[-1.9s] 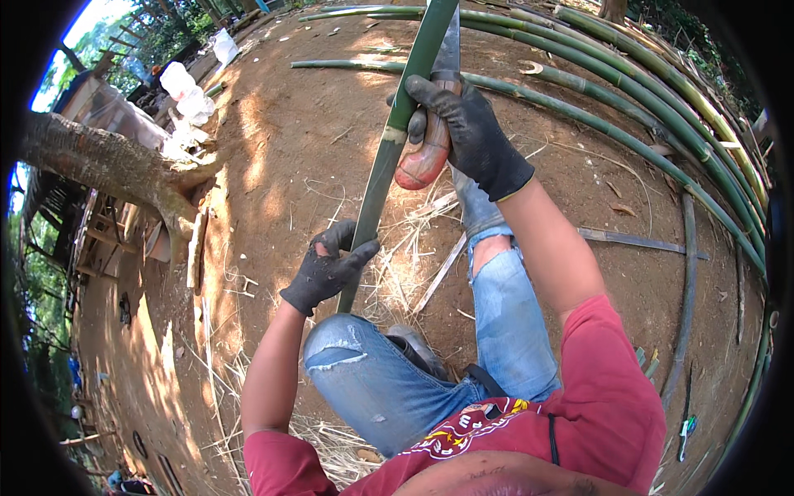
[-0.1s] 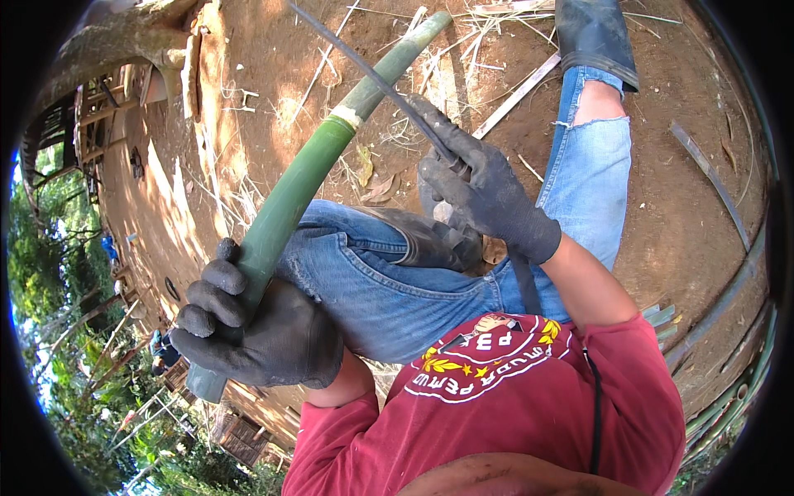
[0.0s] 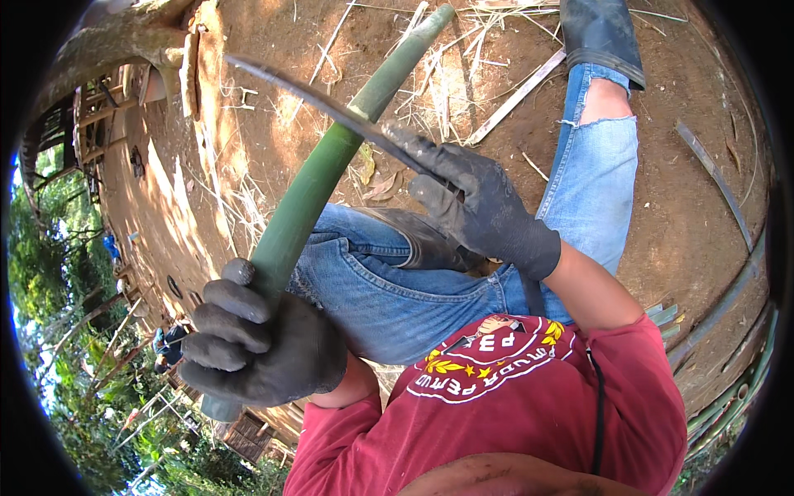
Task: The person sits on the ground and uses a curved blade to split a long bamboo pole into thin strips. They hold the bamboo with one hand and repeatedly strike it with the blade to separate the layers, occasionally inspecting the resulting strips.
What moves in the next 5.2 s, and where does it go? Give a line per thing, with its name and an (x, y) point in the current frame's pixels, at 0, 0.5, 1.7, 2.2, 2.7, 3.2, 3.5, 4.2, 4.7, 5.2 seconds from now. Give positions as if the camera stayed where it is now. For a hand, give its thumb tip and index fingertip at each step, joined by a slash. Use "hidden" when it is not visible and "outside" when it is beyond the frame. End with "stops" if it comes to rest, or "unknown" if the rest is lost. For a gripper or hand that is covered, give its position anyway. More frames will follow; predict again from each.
green split bamboo strip: (331, 151) (344, 160) (346, 158) (351, 151) (329, 161) (333, 153) (334, 157) (347, 157) (324, 158) (313, 150)
machete with reddish wooden handle: (391, 149) (363, 157) (379, 138) (384, 125) (359, 159) (379, 128) (374, 125) (382, 137) (362, 155) (350, 172)
left hand: (189, 367)/(243, 362) (214, 390)/(270, 389) (223, 405)/(277, 391) (216, 396)/(277, 390) (194, 353)/(243, 370) (195, 359)/(249, 373) (202, 366)/(260, 379) (223, 401)/(276, 392) (187, 352)/(236, 364) (179, 336)/(201, 306)
right hand: (415, 190)/(402, 135) (408, 196)/(389, 149) (422, 177)/(406, 136) (416, 163)/(395, 114) (396, 211)/(373, 158) (418, 167)/(403, 134) (409, 175)/(394, 130) (428, 171)/(410, 133) (404, 190)/(385, 144) (395, 211)/(377, 160)

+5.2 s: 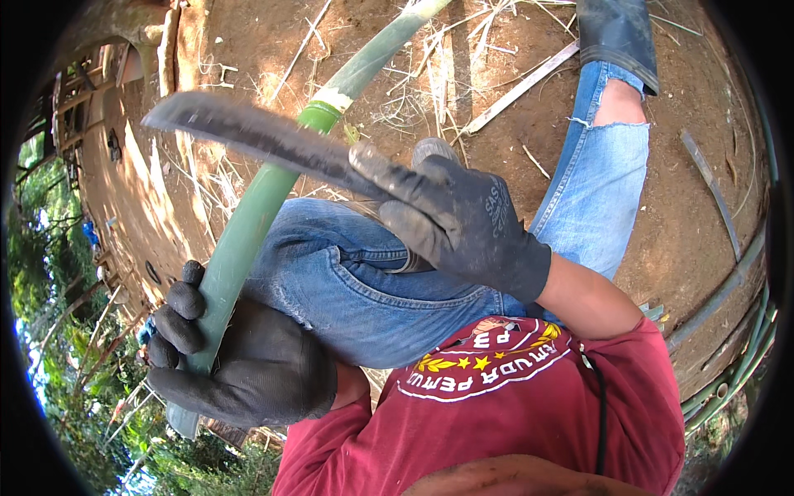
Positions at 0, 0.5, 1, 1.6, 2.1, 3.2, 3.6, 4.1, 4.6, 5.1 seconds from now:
green split bamboo strip: (298, 143) (300, 138) (293, 140) (292, 141) (297, 148) (320, 145) (312, 138) (278, 170) (261, 163) (279, 155)
machete with reddish wooden handle: (341, 167) (375, 106) (338, 169) (335, 172) (362, 109) (366, 93) (523, 77) (513, 79) stops
left hand: (157, 375)/(176, 344) (156, 384)/(174, 340) (153, 379)/(168, 333) (155, 378)/(170, 338) (158, 377)/(196, 368) (192, 427)/(240, 408) (162, 396)/(213, 388) (116, 393)/(119, 374) (98, 383)/(96, 356) (106, 423)/(83, 377)
right hand: (393, 215)/(374, 155) (395, 171)/(390, 115) (386, 205)/(370, 151) (385, 203)/(369, 147) (398, 162)/(387, 115) (417, 144)/(398, 90) (504, 71)/(525, 51) (458, 42)/(455, 18) outside (479, 8)/(487, 11)

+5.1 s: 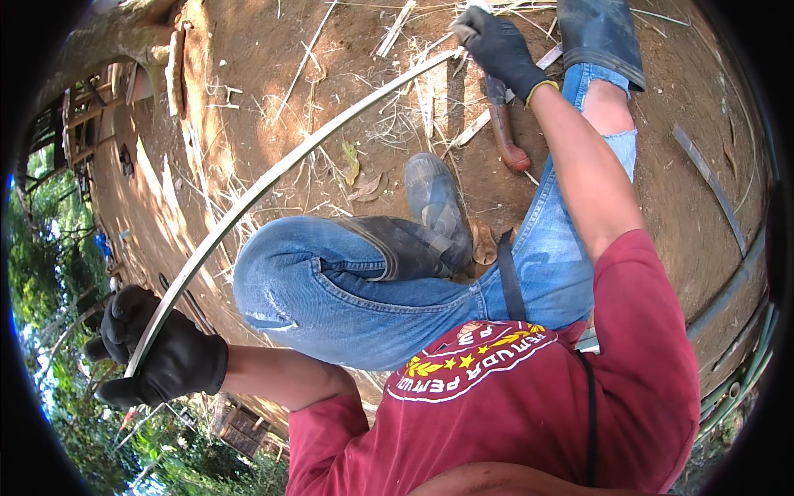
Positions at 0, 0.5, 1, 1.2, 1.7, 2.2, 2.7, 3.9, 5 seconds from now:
green split bamboo strip: (275, 174) (217, 210) (178, 290) (162, 317) (134, 315) (150, 291) (187, 222) (213, 212) (256, 171)
machete with reddish wooden handle: (495, 94) (494, 81) (509, 68) (506, 64) (495, 64) (492, 62) (487, 63) (437, 77) (358, 54)
left hand: (114, 403)/(97, 361) (150, 452)/(101, 401) (174, 455)/(103, 330) (175, 450)/(98, 331) (124, 396)/(104, 336) (116, 386)/(97, 344) (123, 385)/(114, 341) (133, 413)/(136, 392) (168, 436)/(156, 368)
right hand: (462, 23)/(471, 24) (485, 103)/(515, 61) (491, 68)/(507, 52) (500, 71)/(499, 46) (492, 74)/(486, 54) (487, 69)/(483, 50) (482, 71)/(475, 58) (439, 66)/(429, 85) (353, 47)/(369, 71)

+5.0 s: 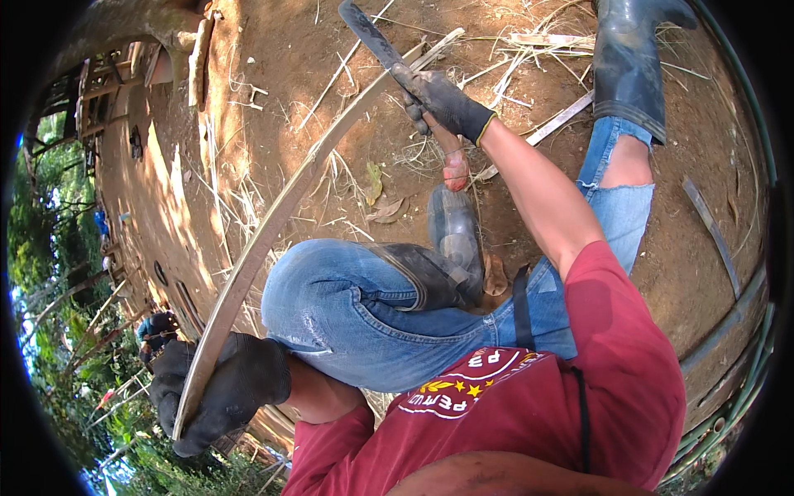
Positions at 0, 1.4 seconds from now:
machete with reddish wooden handle: (407, 82) (427, 76)
left hand: (184, 454)/(171, 382) (189, 446)/(203, 409)
right hand: (396, 71)/(408, 97) (417, 69)/(420, 84)

